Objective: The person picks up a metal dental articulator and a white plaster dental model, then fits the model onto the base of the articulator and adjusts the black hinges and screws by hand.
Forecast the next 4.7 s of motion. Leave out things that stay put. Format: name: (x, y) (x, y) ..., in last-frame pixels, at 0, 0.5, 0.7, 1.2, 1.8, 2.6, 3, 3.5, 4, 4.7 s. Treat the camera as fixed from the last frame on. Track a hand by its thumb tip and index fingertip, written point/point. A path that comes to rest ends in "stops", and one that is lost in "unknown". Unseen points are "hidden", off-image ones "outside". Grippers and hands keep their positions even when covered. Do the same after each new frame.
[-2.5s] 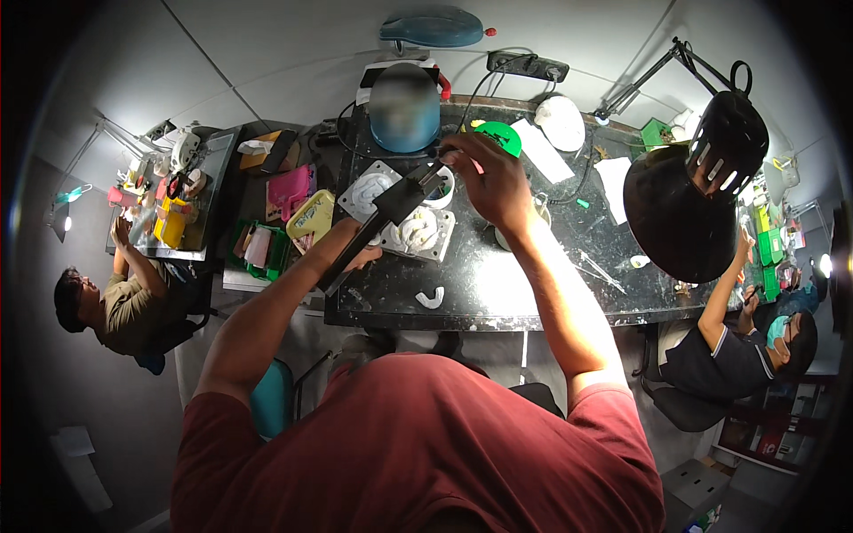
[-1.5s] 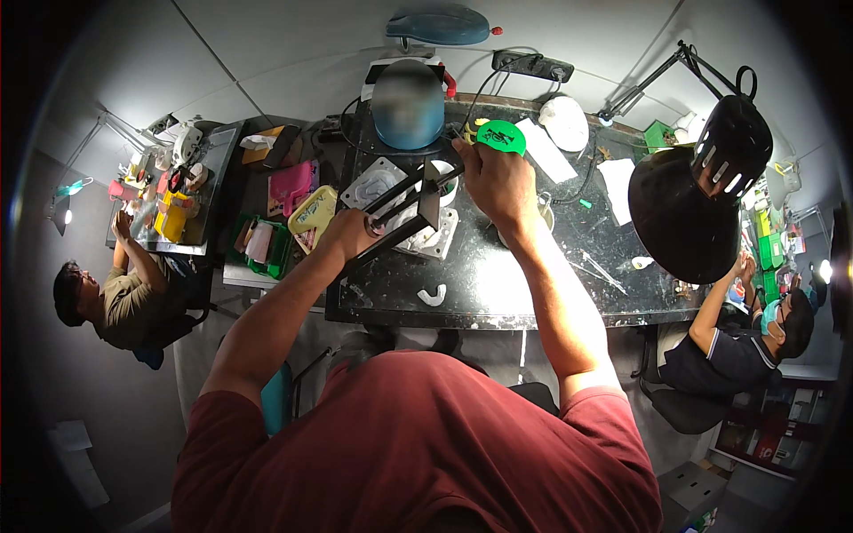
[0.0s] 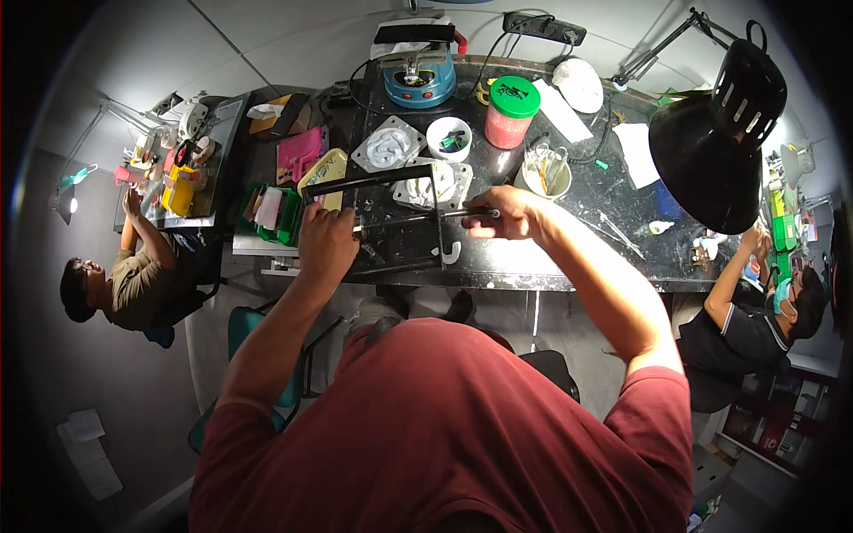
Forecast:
black metal screw press with T-handle: (393, 220) (412, 281) (417, 282) (412, 269) (392, 263) (397, 276) (399, 272) (405, 269) (396, 263) (398, 233)
small silver metal cylinder: (356, 229) (378, 294) (384, 295) (381, 291) (364, 289) (371, 297) (370, 293) (376, 290) (371, 290) (365, 254)
left hand: (350, 235)/(347, 229) (376, 303)/(364, 300) (382, 302)/(370, 300) (391, 299)/(376, 296) (379, 297)/(371, 290) (383, 298)/(372, 296) (385, 296)/(375, 292) (388, 296)/(378, 286) (386, 291)/(376, 280) (381, 258)/(366, 249)
right hand: (469, 203)/(464, 210) (483, 268)/(488, 271) (487, 267)/(491, 271) (435, 228)/(459, 216) (438, 210)/(441, 223) (441, 233)/(449, 231) (454, 238)/(453, 233) (446, 233)/(463, 227) (464, 236)/(460, 227) (464, 183)/(456, 188)

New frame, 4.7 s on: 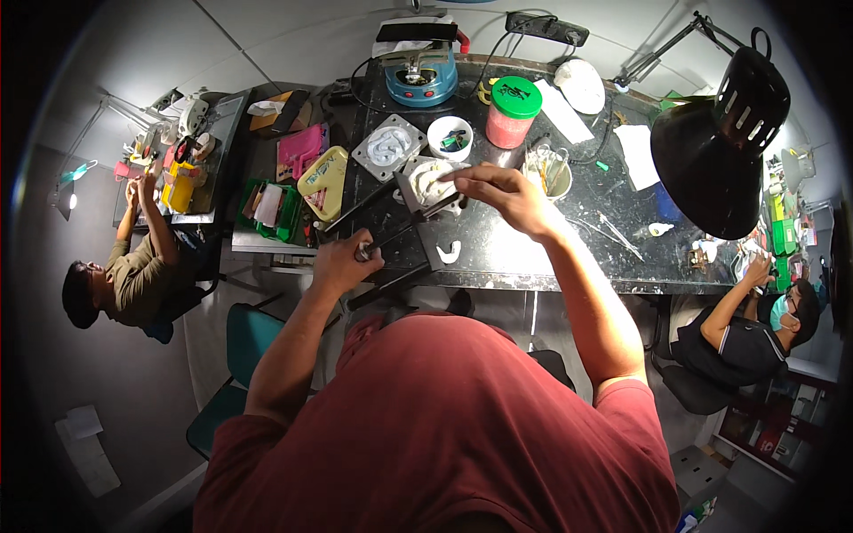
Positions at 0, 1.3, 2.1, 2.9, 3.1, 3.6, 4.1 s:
black metal screw press with T-handle: (397, 232) (417, 220) (426, 217) (449, 203) (448, 200) (451, 176) (351, 90)
small silver metal cylinder: (364, 252) (376, 236) (386, 230) (375, 236) (410, 231) (322, 199) (260, 192)
left hand: (380, 256)/(366, 248) (393, 237)/(376, 231) (408, 235)/(389, 223) (391, 231)/(388, 218) (425, 240)/(416, 212) (333, 194)/(333, 187) (271, 183)/(266, 181)
right hand: (464, 183)/(456, 187) (518, 163)/(505, 181) (454, 222)/(458, 194) (440, 215)/(457, 190) (417, 211)/(436, 182) (398, 177)/(425, 147) (308, 89)/(327, 75)

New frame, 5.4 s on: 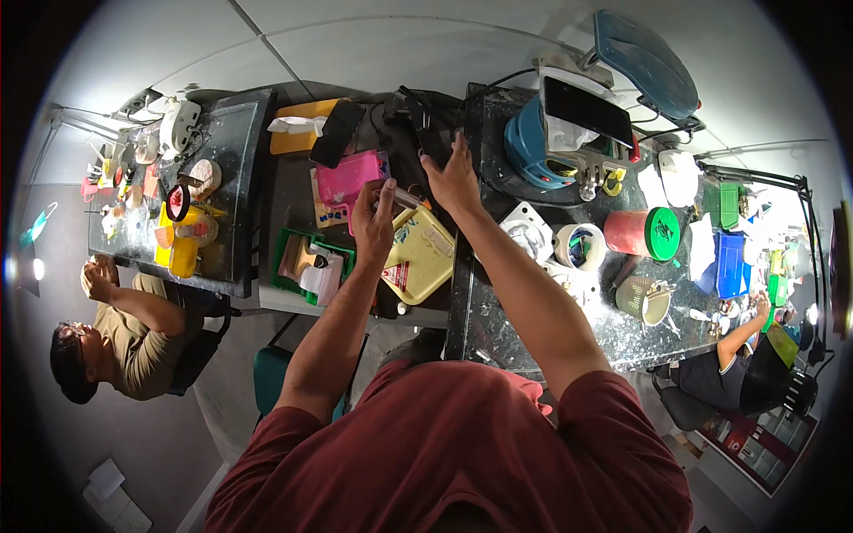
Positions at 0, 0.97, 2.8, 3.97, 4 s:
small silver metal cylinder: (388, 197) (494, 268) (601, 328) (572, 311) (572, 312)
metal flask half with cream plaster dental model: (573, 285) (573, 285) (573, 285) (534, 300) (534, 300)
left hand: (391, 183)/(393, 190) (394, 185)/(393, 169) unknown
right hand: (425, 155)/(462, 135) (493, 266)/(487, 264) (590, 325)/(588, 326) (560, 314)/(553, 313) (559, 314)/(552, 314)

